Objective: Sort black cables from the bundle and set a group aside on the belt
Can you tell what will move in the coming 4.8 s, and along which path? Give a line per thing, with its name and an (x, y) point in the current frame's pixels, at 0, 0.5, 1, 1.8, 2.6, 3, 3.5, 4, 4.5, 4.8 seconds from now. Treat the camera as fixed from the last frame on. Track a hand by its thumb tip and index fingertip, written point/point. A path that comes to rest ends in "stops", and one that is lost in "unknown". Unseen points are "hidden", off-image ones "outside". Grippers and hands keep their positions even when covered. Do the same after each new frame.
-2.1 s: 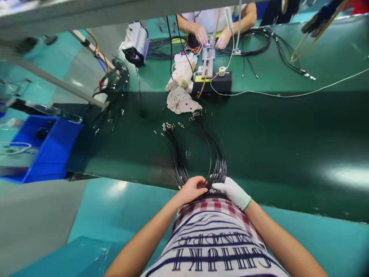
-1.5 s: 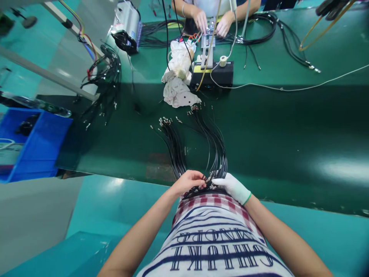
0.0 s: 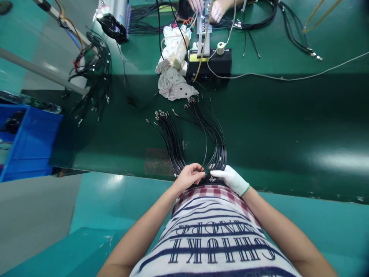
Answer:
group of black cables with metal terminals: (202, 171) (201, 171) (201, 171) (203, 171) (166, 145) (201, 171) (206, 165) (209, 156) stops
large bundle of black cables: (196, 158) (196, 159) (195, 159) (197, 160) (152, 216) stops
left hand: (208, 173)/(204, 172) (207, 173)/(204, 173) (205, 171)/(204, 173) (212, 178)/(208, 176) (162, 165)/(165, 171) (200, 182)/(195, 185) (176, 127)/(197, 117) (198, 142)/(208, 127) (205, 132)/(220, 133) (211, 135)/(220, 145)
right hand: (211, 173)/(208, 169) (212, 173)/(208, 171) (212, 173)/(207, 171) (214, 174)/(211, 166) (229, 155)/(225, 161) (201, 127)/(197, 134) (208, 166)/(200, 163) (206, 153)/(202, 158) (211, 159)/(200, 162) (214, 162)/(211, 169)

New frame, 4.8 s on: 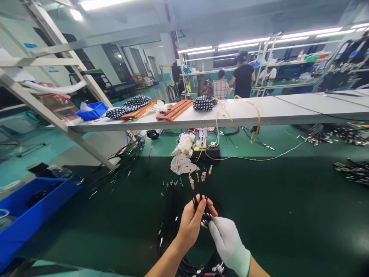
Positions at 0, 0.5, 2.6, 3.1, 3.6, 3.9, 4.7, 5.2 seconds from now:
group of black cables with metal terminals: (206, 218) (204, 204) hidden (155, 235) (231, 249) (223, 237) (216, 222) (222, 224)
right hand: (210, 223)/(209, 233) (219, 210)/(216, 201) unknown

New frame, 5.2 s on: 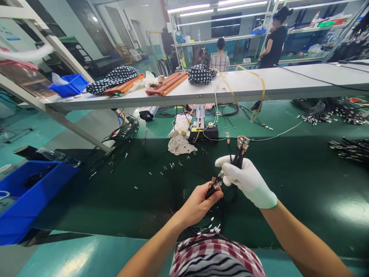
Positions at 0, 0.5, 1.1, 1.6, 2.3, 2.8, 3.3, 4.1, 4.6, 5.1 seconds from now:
group of black cables with metal terminals: (222, 196) (220, 197) (220, 196) (220, 179) (229, 176) (244, 206) (267, 214) (289, 199) (277, 194) (277, 194)
large bundle of black cables: (199, 219) (199, 219) (199, 219) (199, 219) (199, 219) (199, 219) (199, 219) (199, 219) (197, 208) (198, 203)
left hand: (223, 191)/(219, 199) (222, 189)/(220, 196) (221, 188)/(220, 196) (226, 165)/(224, 163) (217, 151)/(222, 165) (253, 197)/(245, 163) (241, 208)/(236, 176) (203, 239)/(206, 228) (197, 235)/(201, 233) (208, 223)/(209, 222)
right hand: (220, 165)/(216, 166) (212, 183)/(211, 179) (208, 179)/(208, 173) (213, 176)/(222, 184) (228, 180)/(228, 179) (222, 186)/(217, 190) (254, 186)/(252, 193) (262, 185)/(264, 182) (219, 208)/(217, 210) (216, 208)/(212, 207)

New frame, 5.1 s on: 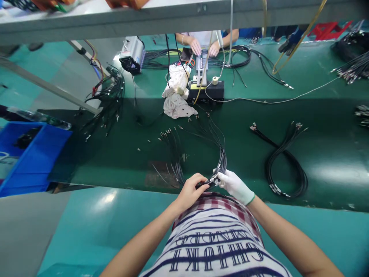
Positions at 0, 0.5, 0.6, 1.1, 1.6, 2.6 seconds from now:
left hand: (209, 186)/(210, 185) (209, 185)/(206, 184) (209, 184)/(206, 184) (205, 177)/(205, 178) (209, 181)/(203, 180) (207, 180)/(204, 182)

